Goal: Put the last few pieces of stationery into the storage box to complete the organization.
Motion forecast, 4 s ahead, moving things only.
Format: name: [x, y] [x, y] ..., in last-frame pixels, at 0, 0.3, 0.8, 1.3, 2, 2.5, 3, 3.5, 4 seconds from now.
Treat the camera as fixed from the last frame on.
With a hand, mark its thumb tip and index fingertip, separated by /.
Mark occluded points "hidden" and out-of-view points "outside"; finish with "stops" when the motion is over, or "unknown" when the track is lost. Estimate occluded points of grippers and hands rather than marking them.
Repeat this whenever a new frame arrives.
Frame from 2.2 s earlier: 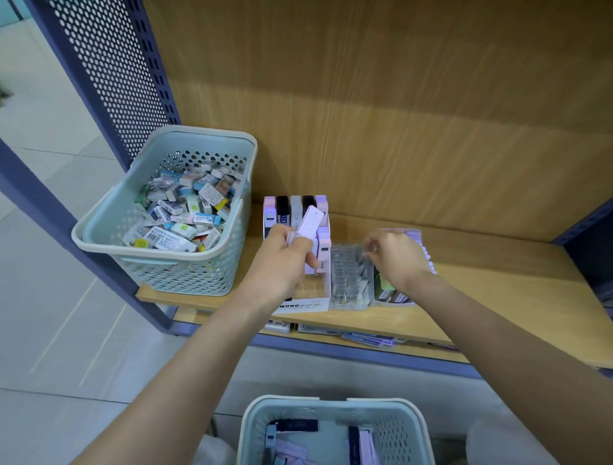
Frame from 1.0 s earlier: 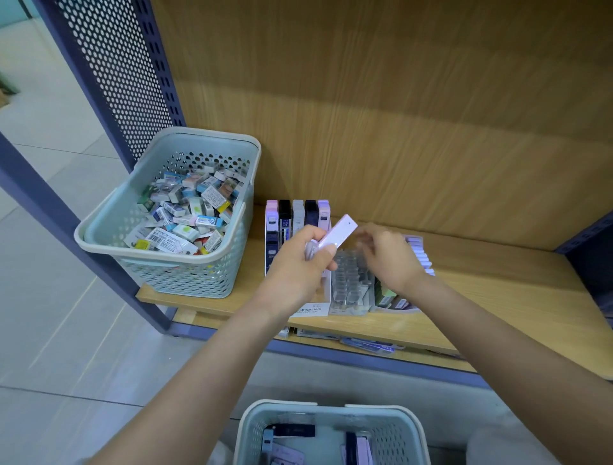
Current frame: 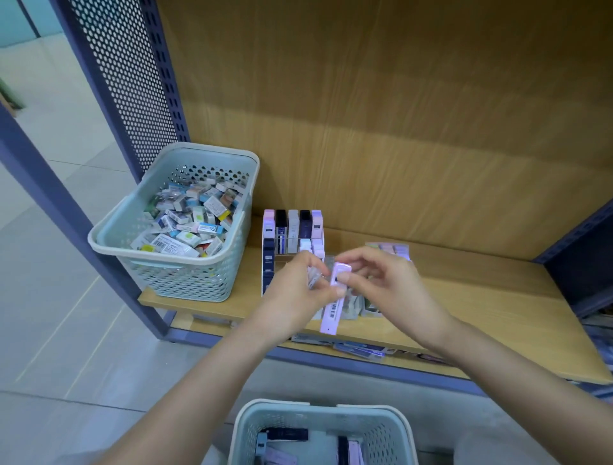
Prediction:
pink pencil lead case: [334, 299] [327, 262] [319, 262] [301, 262] [319, 278] [316, 283] hidden hidden hidden
clear pencil lead case: [313, 276] [271, 262] [260, 251] [248, 238] [267, 249] [273, 268] [316, 309] [387, 260] [355, 274]
left hand: [347, 285]/[331, 275] [277, 265]/[267, 261] [261, 243]/[257, 239] [243, 235]/[255, 236] [257, 244]/[262, 245] [267, 252]/[274, 248] [322, 293]/[317, 288] [349, 293]/[354, 273] [335, 297]/[348, 270]
right hand: [337, 274]/[333, 262] [327, 249]/[330, 244] [319, 247]/[321, 244] [299, 247]/[298, 242] [318, 269]/[317, 265] [320, 279]/[309, 266] [312, 311]/[310, 279] [393, 259]/[395, 253] [356, 259]/[355, 254]

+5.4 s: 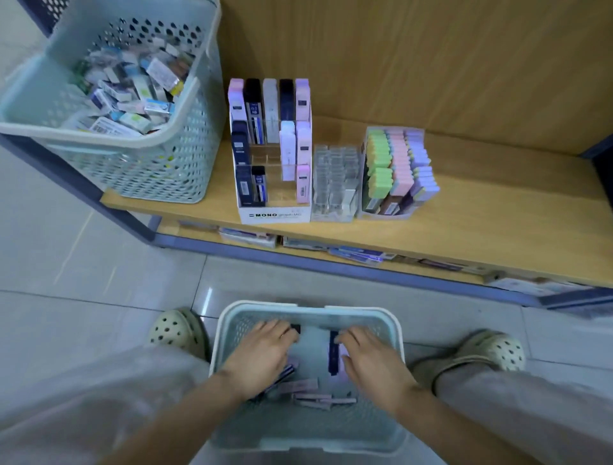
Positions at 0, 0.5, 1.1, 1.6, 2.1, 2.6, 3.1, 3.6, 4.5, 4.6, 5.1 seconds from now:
light blue pencil lead case: hidden hidden hidden [336, 361] [380, 397] [378, 396] [386, 388] [409, 382] [409, 398] [409, 400] [409, 411]
pink pencil lead case: hidden hidden [317, 389] [346, 345] [393, 390] [392, 391] [402, 387] [422, 387] [439, 392] [442, 391] [431, 396]
translucent grey pencil lead case: hidden hidden hidden hidden [340, 403] [337, 403] [366, 394] [406, 391] [425, 391] [427, 391] [423, 402]
pale pink pencil lead case: hidden hidden hidden hidden hidden hidden hidden [361, 423] [335, 402] [336, 394] [397, 377]
left hand: [284, 358]/[295, 352] [285, 380]/[283, 352] [278, 371]/[285, 356] [335, 344]/[327, 344] [336, 386]/[329, 392] [326, 404]/[312, 410] [365, 371]/[366, 379] [393, 369]/[386, 369] [343, 408]/[339, 407] [346, 392]/[341, 395] [406, 360]/[421, 374]
right hand: [346, 384]/[335, 353] [306, 395]/[303, 373] [319, 385]/[318, 389] [338, 346]/[332, 345] [374, 394]/[375, 381] [375, 389]/[377, 377] [388, 386]/[388, 380] [397, 387]/[402, 374] [417, 386]/[422, 383] [419, 385]/[425, 380] [410, 390]/[406, 375]

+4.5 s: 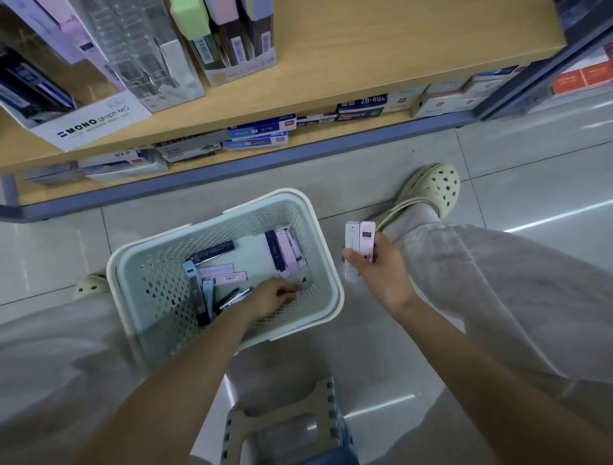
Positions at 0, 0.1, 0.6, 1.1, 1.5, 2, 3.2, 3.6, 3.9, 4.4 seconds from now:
light blue pencil lead case: [323, 265] [323, 267] [321, 277] [304, 297] [263, 295] [128, 252] outside outside outside outside
pink pencil lead case: [367, 245] [368, 244] [338, 261] [302, 278] [233, 267] [74, 233] outside outside outside outside
translucent grey pencil lead case: [351, 250] [352, 249] [328, 263] [307, 239] [239, 235] [169, 181] outside outside outside outside
pale pink pencil lead case: [292, 290] [289, 284] [305, 251] [278, 244] [201, 240] [11, 201] outside outside outside outside
left hand: [297, 293]/[297, 293] [293, 279]/[294, 283] [311, 230]/[328, 237] [293, 223]/[307, 220] [212, 214]/[234, 223] [30, 144]/[79, 172] outside outside outside outside
right hand: [344, 249]/[351, 244] [345, 247]/[351, 240] [317, 258]/[311, 245] [309, 245]/[307, 244] [251, 235]/[248, 244] [176, 181]/[177, 188] outside outside outside outside

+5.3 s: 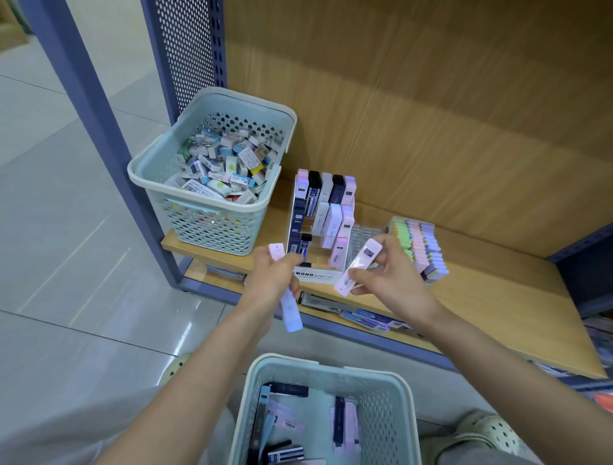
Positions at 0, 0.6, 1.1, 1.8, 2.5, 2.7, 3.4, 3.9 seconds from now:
light blue pencil lead case: [288, 303] [291, 279] [297, 279] [293, 287] [337, 284] [351, 247] [329, 244] [328, 250]
pink pencil lead case: [358, 267] [344, 249] [339, 253] [336, 247] stops
pale pink pencil lead case: [279, 257] [276, 257] [284, 257] [294, 264] [315, 254] [303, 247] [290, 247] [295, 253]
left hand: [294, 254]/[287, 256] [285, 250]/[286, 250] [293, 248]/[292, 249] [305, 248]/[306, 264] [326, 244]/[332, 256] [301, 244]/[321, 240] [290, 246]/[290, 241] [296, 253]/[300, 243]
right hand: [349, 267]/[359, 248] [349, 238]/[351, 235] [351, 246]/[341, 241] [297, 279]/[294, 244] [326, 285]/[323, 258] [348, 235]/[351, 222] [333, 236]/[331, 230] [340, 239]/[331, 232]

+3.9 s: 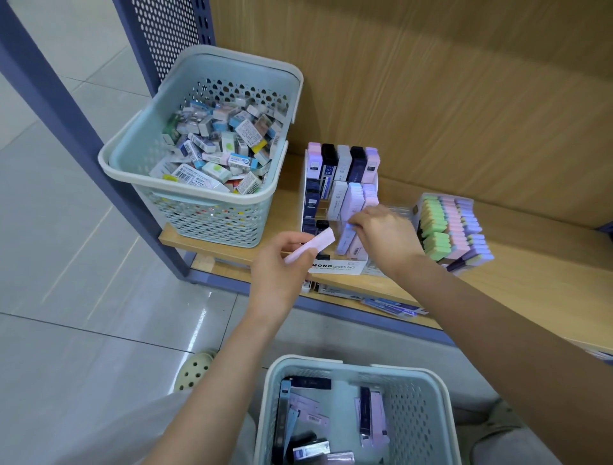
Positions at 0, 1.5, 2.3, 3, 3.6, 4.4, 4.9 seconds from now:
pale pink pencil lead case: [310, 246] [370, 239] [361, 242] stops
navy pencil lead case: [365, 410] [365, 410] [365, 410] [365, 410] [359, 410] [358, 411] [403, 432]
lilac-pink pencil lead case: [377, 415] [377, 415] [377, 415] [377, 415] [369, 406] [368, 419] [415, 434]
left hand: [312, 248]/[316, 237] [306, 249]/[327, 228] [323, 231]/[332, 209] [329, 409]/[335, 396] [315, 411]/[311, 374] [355, 415]/[357, 419] [356, 420]/[339, 397]
right hand: [361, 224]/[350, 215] [371, 227]/[370, 215] [382, 264]/[372, 246] [384, 404]/[376, 382] [361, 408]/[382, 385] [360, 394]/[354, 403] [394, 410]/[414, 432]

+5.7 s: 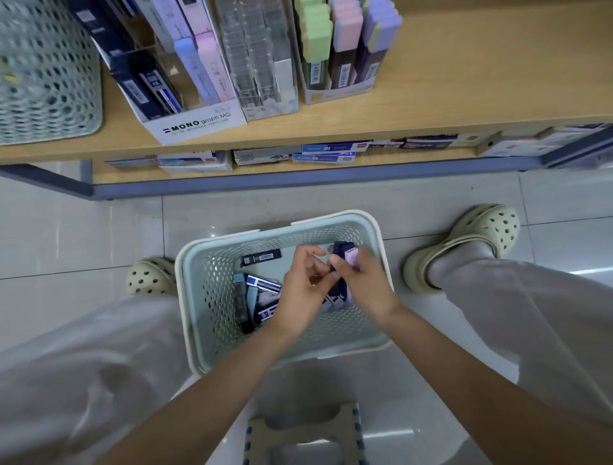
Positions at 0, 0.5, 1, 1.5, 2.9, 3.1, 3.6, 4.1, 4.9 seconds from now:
navy pencil lead case: [343, 268] [362, 268] [357, 266] [350, 270] [153, 223] [130, 159] [72, 128] [101, 78] [119, 97]
lilac-pink pencil lead case: [352, 267] [371, 269] [367, 267] [361, 272] [227, 219] [205, 190] [119, 191] outside outside
navy pencil lead case: [336, 267] [352, 268] [348, 266] [338, 270] [121, 211] [101, 201] [62, 201] outside outside
lavender pencil lead case: hidden [311, 286] [309, 275] [305, 260] [99, 210] [79, 207] [35, 198] outside outside
left hand: [335, 270]/[329, 255] [312, 290]/[312, 269] [315, 302]/[306, 285] [315, 266]/[319, 270] [136, 219]/[142, 213] [117, 207]/[134, 196] [96, 211]/[80, 197] outside outside
right hand: [331, 254]/[338, 268] [352, 250]/[370, 268] [346, 246]/[365, 265] [336, 253]/[346, 266] [174, 164]/[179, 188] [183, 120]/[180, 152] [123, 100]/[129, 113] [118, 48]/[112, 37] [125, 78]/[122, 62]

